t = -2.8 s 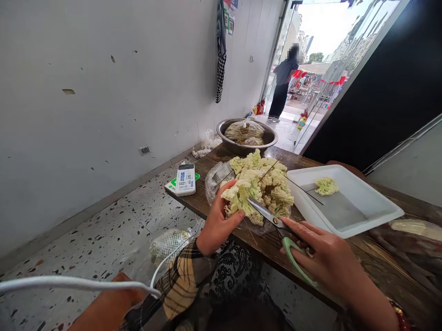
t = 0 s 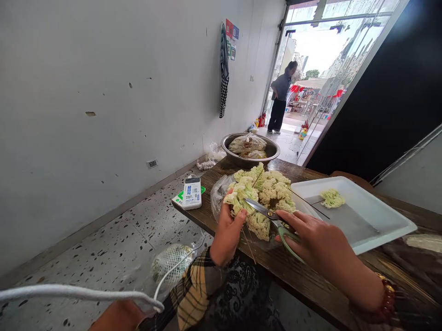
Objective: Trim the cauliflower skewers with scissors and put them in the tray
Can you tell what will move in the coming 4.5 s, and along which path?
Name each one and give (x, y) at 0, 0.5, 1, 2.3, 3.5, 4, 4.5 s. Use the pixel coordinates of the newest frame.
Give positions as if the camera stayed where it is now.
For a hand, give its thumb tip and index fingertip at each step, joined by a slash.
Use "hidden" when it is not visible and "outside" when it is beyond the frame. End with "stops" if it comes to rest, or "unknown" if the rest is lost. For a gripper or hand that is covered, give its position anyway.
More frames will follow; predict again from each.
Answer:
green-handled scissors: (272, 216) (274, 214) (276, 215) (282, 213) (283, 219) (291, 231) (289, 228)
cauliflower skewer: hidden (242, 198) (245, 198) (249, 209) (251, 212) (247, 209) (249, 208)
right hand: (284, 233)/(277, 215) (285, 232)/(278, 213) (290, 230)/(280, 214) (303, 223)/(285, 209) (296, 236)/(288, 219) (304, 250)/(294, 226) (305, 247)/(293, 224)

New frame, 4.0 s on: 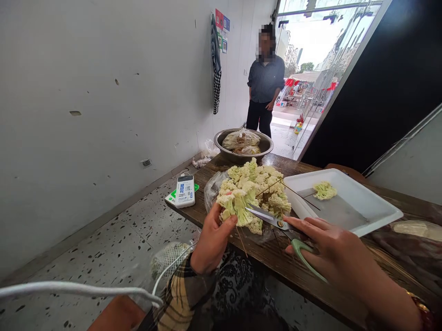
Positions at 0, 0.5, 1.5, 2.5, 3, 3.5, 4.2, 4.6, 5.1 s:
green-handled scissors: (280, 224) (279, 222) (277, 221) (273, 216) (271, 210) (270, 211) (273, 206) (276, 207) (285, 206)
cauliflower skewer: (236, 205) (238, 204) (242, 203) (235, 196) (237, 201) (237, 199) (241, 202) (239, 198) (227, 175)
right hand: (293, 242)/(283, 220) (293, 239)/(283, 218) (290, 235)/(283, 215) (280, 235)/(275, 213) (282, 222)/(274, 205) (282, 223)/(274, 207) (296, 217)/(281, 207) (288, 221)/(280, 209) (289, 219)/(286, 205)

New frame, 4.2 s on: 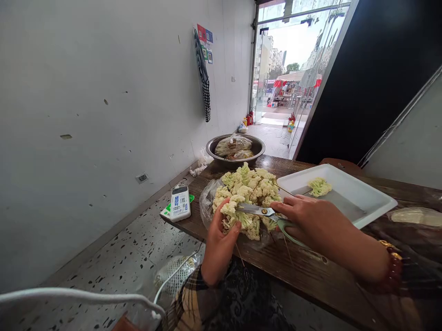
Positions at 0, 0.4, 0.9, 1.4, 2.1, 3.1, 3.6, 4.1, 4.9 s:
green-handled scissors: (266, 211) (269, 212) (279, 210) (282, 211) (277, 220) (310, 211) (293, 227) (300, 230) (319, 213)
cauliflower skewer: (233, 211) (230, 207) (216, 185) (215, 182) (232, 200) (253, 213) (264, 218) (272, 228) (288, 207)
left hand: (239, 220)/(228, 199) (235, 214)/(228, 200) (221, 197)/(207, 177) (217, 192)/(210, 178) (238, 213)/(232, 190) (237, 224)/(235, 199) (250, 224)/(252, 211) (256, 223)/(257, 220) (209, 198)/(207, 191)
right hand: (289, 221)/(274, 212) (282, 225)/(274, 214) (283, 223)/(280, 208) (286, 227)/(284, 211) (281, 237)/(275, 216) (301, 229)/(303, 208) (290, 240)/(290, 221) (311, 246)/(299, 228) (306, 226)/(313, 210)

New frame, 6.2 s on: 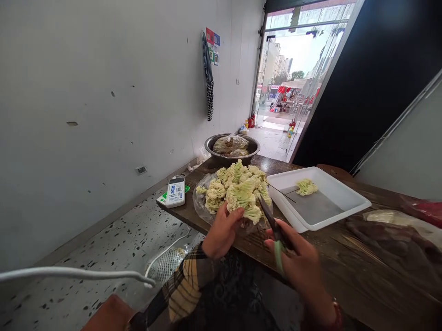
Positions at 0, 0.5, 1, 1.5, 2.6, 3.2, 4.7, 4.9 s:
green-handled scissors: (276, 229) (286, 219) (287, 216) (293, 222) (282, 211) (287, 212) hidden (300, 229)
cauliflower skewer: (243, 200) (252, 214) (253, 215) (250, 215) (247, 207) (247, 213) (250, 205) (251, 207)
left hand: (246, 208)/(242, 196) (255, 218)/(252, 206) (258, 221)/(254, 207) (256, 229)/(249, 208) (250, 215)/(247, 199) (247, 221)/(246, 201) (252, 218)/(248, 197) (253, 223)/(249, 198)
right hand: (267, 241)/(271, 222) (299, 234)/(292, 212) (305, 229)/(293, 210) (316, 235)/(298, 215) (297, 222)/(287, 210) (304, 222)/(292, 206) unknown

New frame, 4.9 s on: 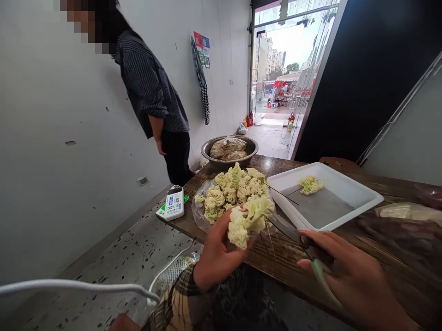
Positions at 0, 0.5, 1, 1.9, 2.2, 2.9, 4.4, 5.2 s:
green-handled scissors: (305, 242) (312, 264) (329, 233) (308, 219) (293, 229) (291, 235) (292, 228) (290, 228)
cauliflower skewer: (249, 220) (253, 220) (299, 222) (274, 227) (248, 216) (239, 212) (237, 219) (240, 222)
left hand: (252, 238)/(246, 209) (249, 236)/(243, 210) (292, 242)/(294, 213) (272, 235)/(270, 209) (246, 223)/(244, 201) (235, 222)/(233, 204) (230, 226)/(230, 209) (234, 230)/(235, 212)
right hand: (306, 255)/(300, 233) (316, 287)/(310, 256) (293, 252)/(318, 222) (291, 243)/(288, 214) (293, 245)/(288, 220) (300, 254)/(292, 225) (311, 247)/(294, 219) (308, 252)/(288, 222)

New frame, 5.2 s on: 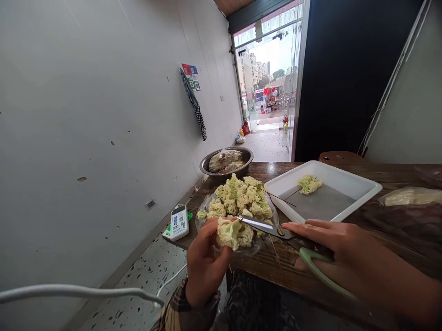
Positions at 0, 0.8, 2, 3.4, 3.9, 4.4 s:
green-handled scissors: (281, 233) (279, 231) (266, 236) (343, 204) (401, 256) (391, 250)
cauliflower skewer: (233, 233) (233, 234) (239, 221) (328, 176) (318, 176) (314, 181)
left hand: (229, 242)/(227, 224) (227, 241)/(225, 225) (227, 211)/(226, 203) (327, 232)/(314, 241) (306, 192)/(305, 193) (321, 201)/(318, 200)
right hand: (300, 254)/(278, 226) (297, 251)/(277, 229) (254, 257)/(258, 233) (326, 215)/(333, 199) (380, 260)/(393, 247) (376, 257)/(389, 246)

